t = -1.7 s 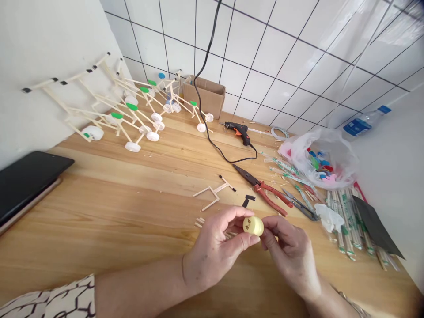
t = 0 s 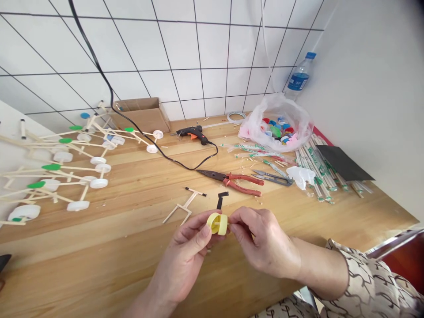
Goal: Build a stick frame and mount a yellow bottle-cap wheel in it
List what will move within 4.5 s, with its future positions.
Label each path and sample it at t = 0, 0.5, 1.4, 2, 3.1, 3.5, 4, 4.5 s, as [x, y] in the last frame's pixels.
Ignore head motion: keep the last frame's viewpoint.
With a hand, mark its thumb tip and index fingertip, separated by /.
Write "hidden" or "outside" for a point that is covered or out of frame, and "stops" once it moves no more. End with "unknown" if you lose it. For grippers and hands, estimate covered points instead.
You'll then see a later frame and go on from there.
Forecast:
yellow bottle cap: [214, 223] [215, 225] [214, 235] [213, 244] [214, 250] stops
yellow bottle cap: [223, 224] [222, 227] [226, 234] [230, 239] [232, 244] stops
left hand: [215, 225]/[219, 213] [218, 230]/[220, 217] [225, 245]/[219, 233] [225, 252]/[217, 251] [228, 258]/[222, 256] [231, 260]/[215, 263] [231, 259]/[214, 263] [231, 262]/[220, 260]
right hand: [236, 226]/[232, 230] [235, 228]/[230, 232] [233, 230]/[227, 238] [229, 240]/[234, 252] [224, 245]/[237, 257] [233, 245]/[232, 255] [229, 245]/[232, 256] [221, 253]/[236, 259]

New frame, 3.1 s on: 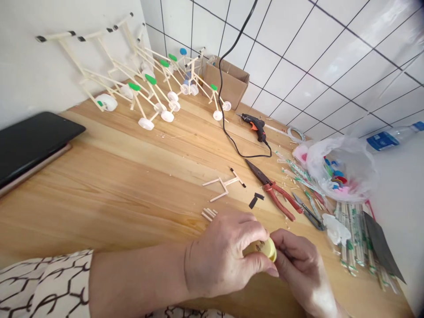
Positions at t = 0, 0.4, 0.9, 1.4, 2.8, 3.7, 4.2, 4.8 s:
yellow bottle cap: [263, 246] [263, 247] [264, 248] [262, 246] [262, 218] [263, 224] stops
yellow bottle cap: [272, 252] [272, 252] [273, 252] [272, 253] [268, 229] [263, 231] stops
short wooden stick: hidden hidden hidden hidden [264, 226] hidden hidden [268, 234]
left hand: [282, 265]/[273, 258] [277, 267]/[263, 260] [278, 267]/[262, 259] [279, 270]/[268, 261] [266, 213]/[270, 216] [268, 220]/[266, 222] [274, 223]/[267, 228] [274, 227]/[268, 228]
right hand: [266, 247]/[268, 265] [272, 252]/[267, 260] [270, 250]/[266, 261] [267, 254]/[265, 266] [276, 234]/[272, 237] [273, 240]/[266, 247] [271, 241]/[260, 246] [273, 239]/[271, 253]

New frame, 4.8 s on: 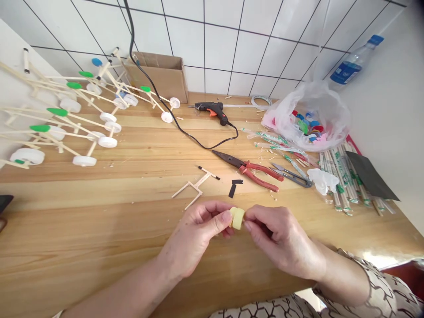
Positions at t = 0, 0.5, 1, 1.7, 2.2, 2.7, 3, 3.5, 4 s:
yellow bottle cap: [233, 216] [232, 216] [232, 219] [233, 233] [235, 247] [236, 250] [234, 242] [229, 230] [227, 208]
yellow bottle cap: [238, 218] [240, 220] [240, 221] [249, 233] [256, 247] [258, 251] [255, 242] [244, 227] [242, 219]
left hand: [240, 214]/[239, 215] [236, 208]/[240, 213] [241, 217]/[238, 218] [249, 245]/[241, 232] [253, 267]/[246, 248] [254, 271]/[245, 249] [247, 256]/[245, 242] [234, 240]/[238, 222] [226, 209]/[237, 200]
right hand: [249, 223]/[250, 238] [248, 223]/[248, 238] [250, 227]/[248, 240] [246, 233]/[251, 247] [247, 248]/[256, 261] [249, 251]/[253, 261] [248, 243]/[245, 250] [236, 236]/[240, 244] [247, 224]/[237, 227]

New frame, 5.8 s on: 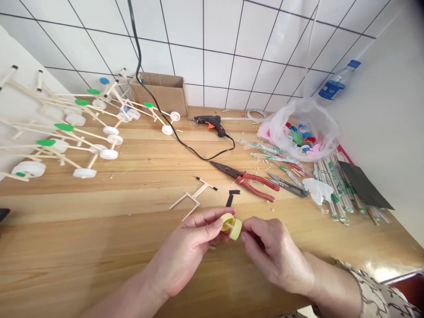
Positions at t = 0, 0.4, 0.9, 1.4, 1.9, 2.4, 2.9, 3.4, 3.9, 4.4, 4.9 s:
yellow bottle cap: [227, 222] [229, 225] [230, 224] [230, 230] [228, 244] [229, 254] [229, 250] [230, 252] [218, 218] [216, 239] [211, 228]
yellow bottle cap: [235, 229] [236, 231] [236, 231] [237, 236] [243, 250] [249, 253] [248, 252] [250, 254] [243, 236] [233, 239] [226, 226]
short wooden stick: [230, 225] [231, 227] [232, 227] hidden hidden hidden hidden hidden [241, 234] [230, 236] [250, 237]
left hand: [230, 221]/[234, 213] [231, 223]/[235, 216] [233, 224]/[235, 216] [236, 235]/[234, 223] [244, 252]/[233, 247] [246, 267]/[229, 258] [243, 266]/[231, 257] [244, 269]/[227, 261] [225, 226]/[228, 213] [245, 257]/[246, 239] [228, 228]/[235, 215]
right hand: [246, 236]/[242, 245] [246, 235]/[241, 244] [246, 237]/[241, 244] [247, 243]/[247, 254] [250, 253]/[236, 256] [252, 255]/[238, 256] [243, 255]/[247, 270] [242, 257]/[249, 273] [241, 241]/[248, 251] [235, 248]/[244, 255] [254, 242]/[268, 256]

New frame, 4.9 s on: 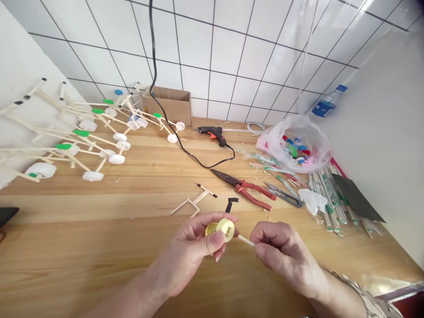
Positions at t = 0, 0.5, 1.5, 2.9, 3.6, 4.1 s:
yellow bottle cap: [211, 231] [217, 235] [216, 244] [210, 246] [210, 244] [218, 248]
yellow bottle cap: [225, 230] [233, 236] [228, 231] [228, 243] [223, 230] [229, 234]
short wooden stick: [246, 241] [245, 227] [236, 238] [238, 250] [235, 235] [235, 239]
left hand: [227, 231]/[233, 220] [233, 235]/[239, 224] [230, 228]/[235, 230] [228, 249]/[230, 235] [224, 222]/[234, 229] [230, 227]/[236, 231]
right hand: [251, 246]/[263, 260] [250, 231]/[247, 241] [246, 246]/[241, 255] [238, 252]/[243, 267] [244, 244]/[240, 251] [245, 246]/[239, 255]

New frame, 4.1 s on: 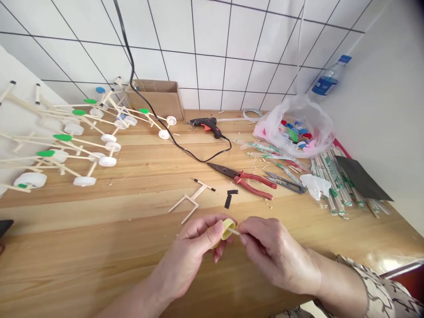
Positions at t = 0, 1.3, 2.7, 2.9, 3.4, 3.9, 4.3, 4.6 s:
yellow bottle cap: [217, 244] [214, 232] [231, 231] [229, 228] [227, 225] [225, 225] [223, 223] [228, 226]
yellow bottle cap: [228, 229] [253, 218] [251, 211] stops
short wooden stick: [235, 232] [248, 213] [234, 239] [239, 230] [235, 230] [236, 229] [228, 230] [230, 229]
left hand: [227, 222]/[235, 225] [219, 219]/[232, 218] [235, 231]/[241, 226] [233, 229]/[237, 220] [228, 222]/[233, 213] [226, 220]/[234, 221] [225, 217]/[233, 218] [232, 226]/[234, 221]
right hand: [246, 238]/[240, 248] [256, 214]/[260, 227] [241, 243]/[233, 253] [247, 233]/[240, 244] [242, 234]/[236, 242] [242, 233]/[237, 242] [236, 236]/[234, 245] [237, 235]/[236, 246]

